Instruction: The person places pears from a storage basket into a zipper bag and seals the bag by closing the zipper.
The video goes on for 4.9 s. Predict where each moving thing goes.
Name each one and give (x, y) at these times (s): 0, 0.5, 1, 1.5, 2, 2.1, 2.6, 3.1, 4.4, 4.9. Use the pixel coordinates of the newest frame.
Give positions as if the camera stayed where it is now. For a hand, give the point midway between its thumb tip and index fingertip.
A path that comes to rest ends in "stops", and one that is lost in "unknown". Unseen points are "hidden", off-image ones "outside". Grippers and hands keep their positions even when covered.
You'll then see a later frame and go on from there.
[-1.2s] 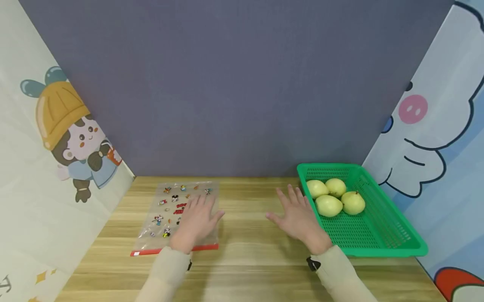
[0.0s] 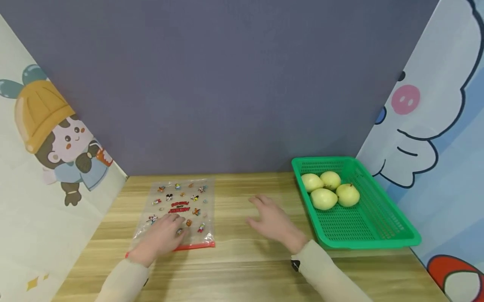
clear cartoon-print zipper bag with red seal: (175, 213) (175, 213) (177, 213) (183, 212) (187, 213) (189, 213) (193, 215) (200, 214) (220, 210) (225, 209)
left hand: (186, 228) (180, 238) (180, 246) (185, 246) (192, 243) (193, 244) (199, 245) (195, 249) (201, 243) (204, 236)
right hand: (249, 210) (236, 224) (224, 233) (217, 245) (216, 247) (216, 247) (225, 246) (230, 242) (251, 238) (253, 234)

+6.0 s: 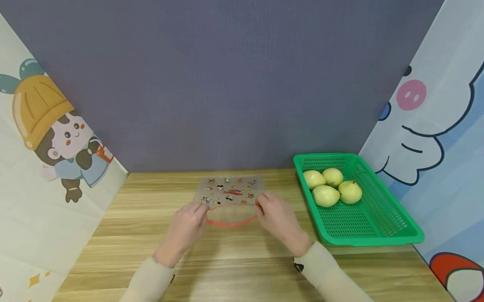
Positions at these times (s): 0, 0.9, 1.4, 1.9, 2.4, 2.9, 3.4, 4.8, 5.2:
clear cartoon-print zipper bag with red seal: (231, 200) (236, 198) (238, 198) (236, 196) (238, 197) (240, 198) (244, 196) (246, 201) (245, 202)
left hand: (206, 213) (211, 204) (215, 204) (217, 201) (215, 200) (223, 198) (215, 188) (234, 190) (233, 190)
right hand: (261, 210) (267, 203) (267, 199) (259, 207) (255, 217) (258, 215) (269, 222) (272, 217) (277, 220)

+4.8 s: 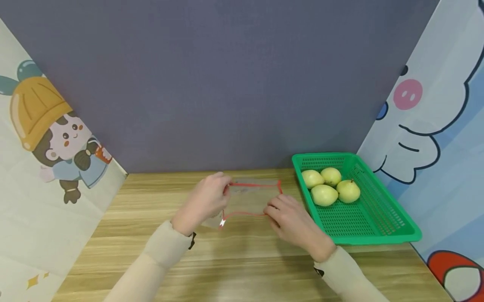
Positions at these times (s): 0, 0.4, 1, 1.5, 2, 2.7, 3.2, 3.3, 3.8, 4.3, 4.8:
right hand: (271, 216) (275, 220) (270, 219) (278, 217) (276, 212) (277, 210) (281, 206) (283, 205) (290, 195) (299, 183) (306, 174)

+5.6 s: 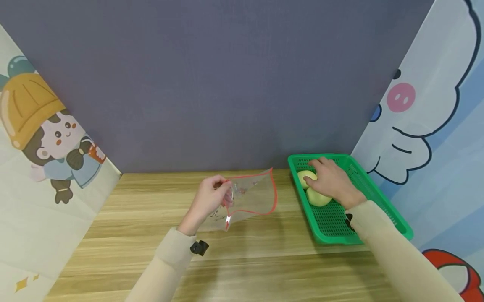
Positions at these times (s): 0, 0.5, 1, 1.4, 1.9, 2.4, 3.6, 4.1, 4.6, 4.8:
pale yellow pear: (319, 197) (319, 197) (319, 197) (319, 197) (322, 196) (319, 195) (318, 179) (318, 174) (317, 172) (315, 169)
right hand: (310, 172) (311, 175) (313, 182) (311, 186) (312, 193) (313, 197) (310, 180) (309, 176) (307, 174) (305, 172)

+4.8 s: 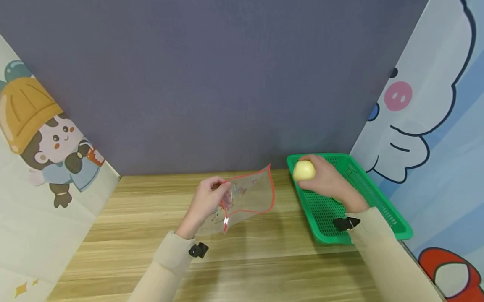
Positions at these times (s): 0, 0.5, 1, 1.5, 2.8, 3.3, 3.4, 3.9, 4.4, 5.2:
pale yellow pear: (306, 171) (295, 171) (283, 175) (265, 182) (256, 198) (220, 213) (218, 211) stops
right hand: (303, 172) (291, 171) (278, 175) (259, 183) (247, 204) (249, 203) (251, 202) (255, 196) (261, 186) (276, 175)

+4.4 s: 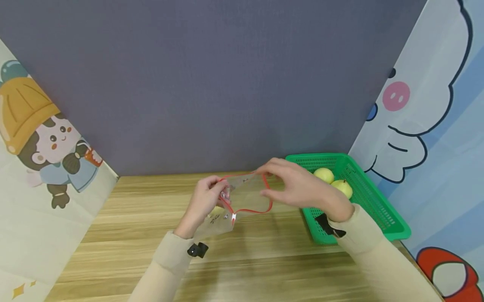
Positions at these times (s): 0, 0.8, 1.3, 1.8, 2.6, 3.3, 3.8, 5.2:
pale yellow pear: (342, 190) (342, 190) (342, 190) (342, 190) (342, 190) (342, 190) (342, 190) (330, 194)
right hand: (260, 186) (275, 175) (286, 174) (300, 170) (321, 169) (329, 175) (332, 183) (330, 193)

